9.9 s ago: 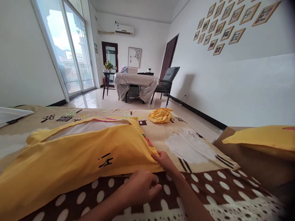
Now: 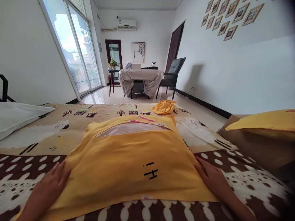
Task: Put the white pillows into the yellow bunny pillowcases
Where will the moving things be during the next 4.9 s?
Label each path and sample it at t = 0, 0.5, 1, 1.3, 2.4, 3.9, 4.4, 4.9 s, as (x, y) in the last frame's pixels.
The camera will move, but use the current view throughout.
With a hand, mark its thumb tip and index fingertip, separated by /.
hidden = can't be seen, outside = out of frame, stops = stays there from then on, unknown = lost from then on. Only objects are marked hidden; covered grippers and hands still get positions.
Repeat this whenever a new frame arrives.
yellow bunny pillowcase: (131, 157) (130, 156) (130, 162) (131, 161) (134, 144) (135, 136) (136, 139) (136, 140)
white pillow: (131, 128) (131, 127) (131, 130) (131, 130) (133, 132) (137, 144) (139, 147) (138, 148)
right hand: (197, 165)/(195, 157) (206, 166)/(206, 169) (173, 162)/(172, 148) (142, 152)/(139, 140) (145, 127)/(143, 125) (170, 121)/(171, 124) (169, 121)/(168, 126) (171, 120)/(172, 123)

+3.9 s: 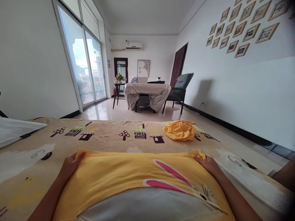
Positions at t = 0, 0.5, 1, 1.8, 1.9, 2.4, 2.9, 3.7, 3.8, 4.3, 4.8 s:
yellow bunny pillowcase: (143, 181) (143, 183) (142, 183) outside outside outside outside outside outside outside outside
white pillow: (147, 206) (150, 206) (147, 207) (117, 209) (113, 217) (164, 215) outside outside stops
right hand: (194, 156)/(197, 161) (195, 159)/(195, 166) (197, 155)/(199, 160) (200, 199)/(186, 187) (208, 201)/(194, 188) (220, 199)/(223, 210) (203, 192)/(192, 185) (216, 213)/(206, 208) (231, 218)/(217, 213) (242, 214)/outside (240, 207)/(239, 220)

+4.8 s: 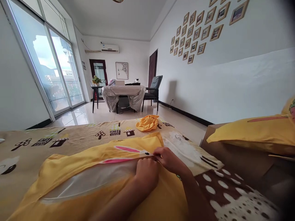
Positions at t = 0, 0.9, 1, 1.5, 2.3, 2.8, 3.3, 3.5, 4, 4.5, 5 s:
yellow bunny pillowcase: (113, 184) (106, 183) (106, 183) (106, 184) stops
right hand: (156, 156)/(155, 162) (153, 156)/(154, 161) (153, 155)/(153, 160) (157, 163)/(161, 167) (161, 163)/(158, 167) (156, 162)/(156, 166) (158, 159)/(159, 165) (156, 158)/(157, 165) (155, 159)/(157, 165) (158, 159)/(158, 165) (159, 159)/(156, 163)

